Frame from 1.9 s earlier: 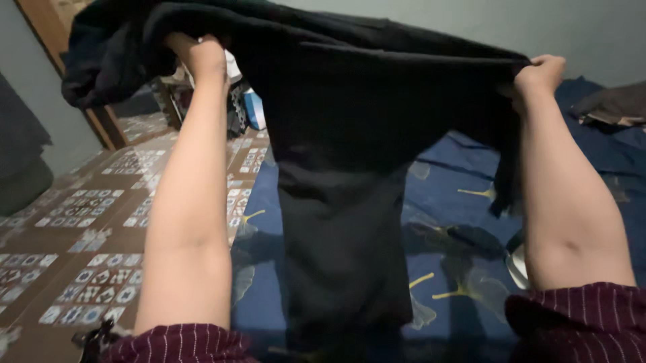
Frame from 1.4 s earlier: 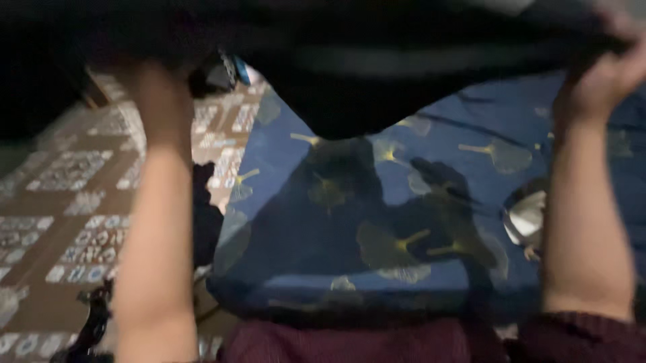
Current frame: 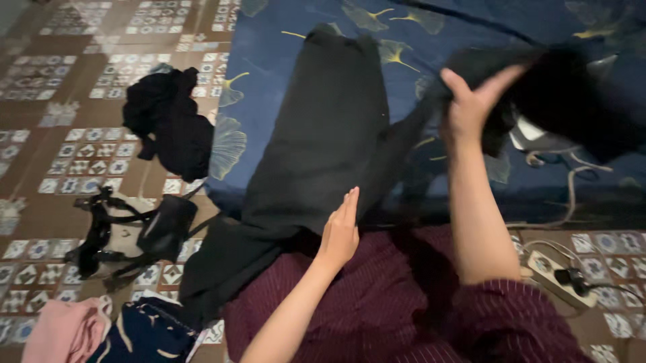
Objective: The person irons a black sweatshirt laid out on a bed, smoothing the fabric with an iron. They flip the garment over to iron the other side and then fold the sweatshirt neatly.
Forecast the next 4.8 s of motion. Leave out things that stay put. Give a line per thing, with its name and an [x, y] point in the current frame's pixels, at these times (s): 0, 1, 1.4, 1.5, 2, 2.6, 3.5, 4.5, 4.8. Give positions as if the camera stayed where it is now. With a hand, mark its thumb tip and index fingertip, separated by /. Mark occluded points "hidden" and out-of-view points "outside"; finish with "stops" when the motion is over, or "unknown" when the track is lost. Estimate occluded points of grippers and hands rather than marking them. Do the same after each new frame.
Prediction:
black sweatshirt: [323, 151] [305, 130] [311, 148] [310, 145] [310, 142] [310, 138] [311, 136] [333, 88] [329, 101]
left hand: [349, 221]/[351, 187] [338, 217]/[331, 185] [342, 219]/[335, 188] [341, 218]/[336, 189] [343, 223]/[341, 198] [337, 214]/[341, 197] [265, 226]/[282, 216] [328, 81]/[297, 80] [275, 115]/[273, 129]
right hand: [443, 78]/[520, 55] [340, 17]/outside [349, 66]/[354, 53] [348, 53]/[356, 34] [327, 51]/[337, 33] [328, 65]/[331, 45] [324, 204]/[292, 198] [345, 126]/[336, 134] [347, 112]/[350, 106]

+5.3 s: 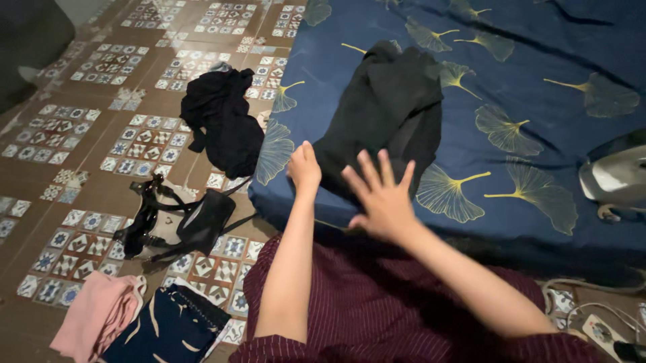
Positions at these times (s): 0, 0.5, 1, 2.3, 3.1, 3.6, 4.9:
black sweatshirt: [384, 121] [386, 132] [347, 162] [335, 167] [342, 146] [294, 160] outside
left hand: [305, 144]/[308, 153] [316, 162]/[311, 163] [239, 139]/[245, 151] [325, 150]/[291, 134] [327, 166]/[285, 169] [256, 209]/[251, 189] outside
right hand: [348, 224]/[346, 166] [342, 218]/[339, 162] [293, 206]/[285, 171] [338, 126]/[336, 112] [381, 121]/[384, 139] [346, 143]/[341, 138] outside/[96, 350]

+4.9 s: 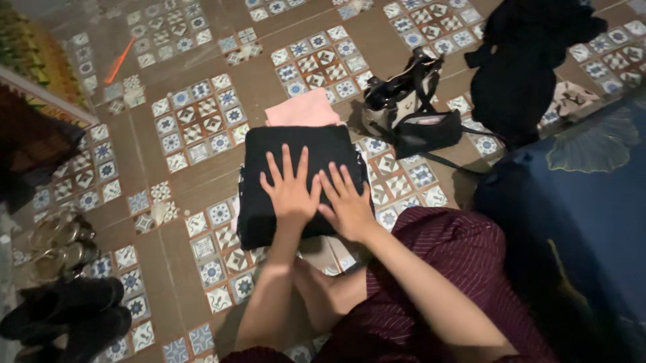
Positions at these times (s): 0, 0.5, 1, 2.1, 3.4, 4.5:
black sweatshirt: [301, 182] [307, 190] [336, 196] stops
crumpled black garment: [525, 66] [525, 66] [525, 66] [636, 50] outside outside
left hand: [317, 176]/[302, 146] [329, 177]/[315, 151] [497, 171]/[499, 159] outside outside outside
right hand: [322, 208]/[324, 170] [354, 212]/[354, 178] [612, 199]/[640, 174] outside outside outside

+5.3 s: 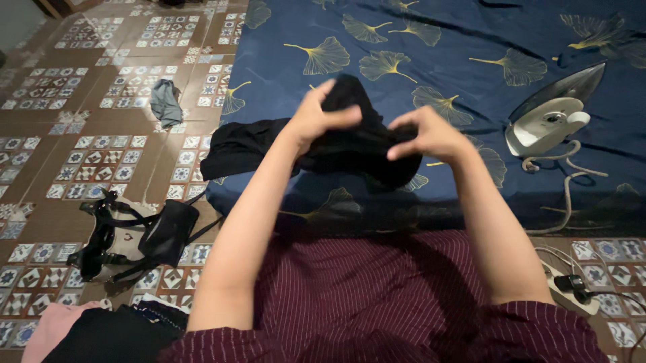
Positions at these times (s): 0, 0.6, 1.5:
crumpled black garment: [333, 141] [334, 131] [347, 110]
left hand: [353, 119]/[342, 89] [306, 82]/[311, 70] [299, 116]/[299, 95]
right hand: [395, 152]/[392, 133] [398, 123]/[396, 104] [469, 55]/[463, 39]

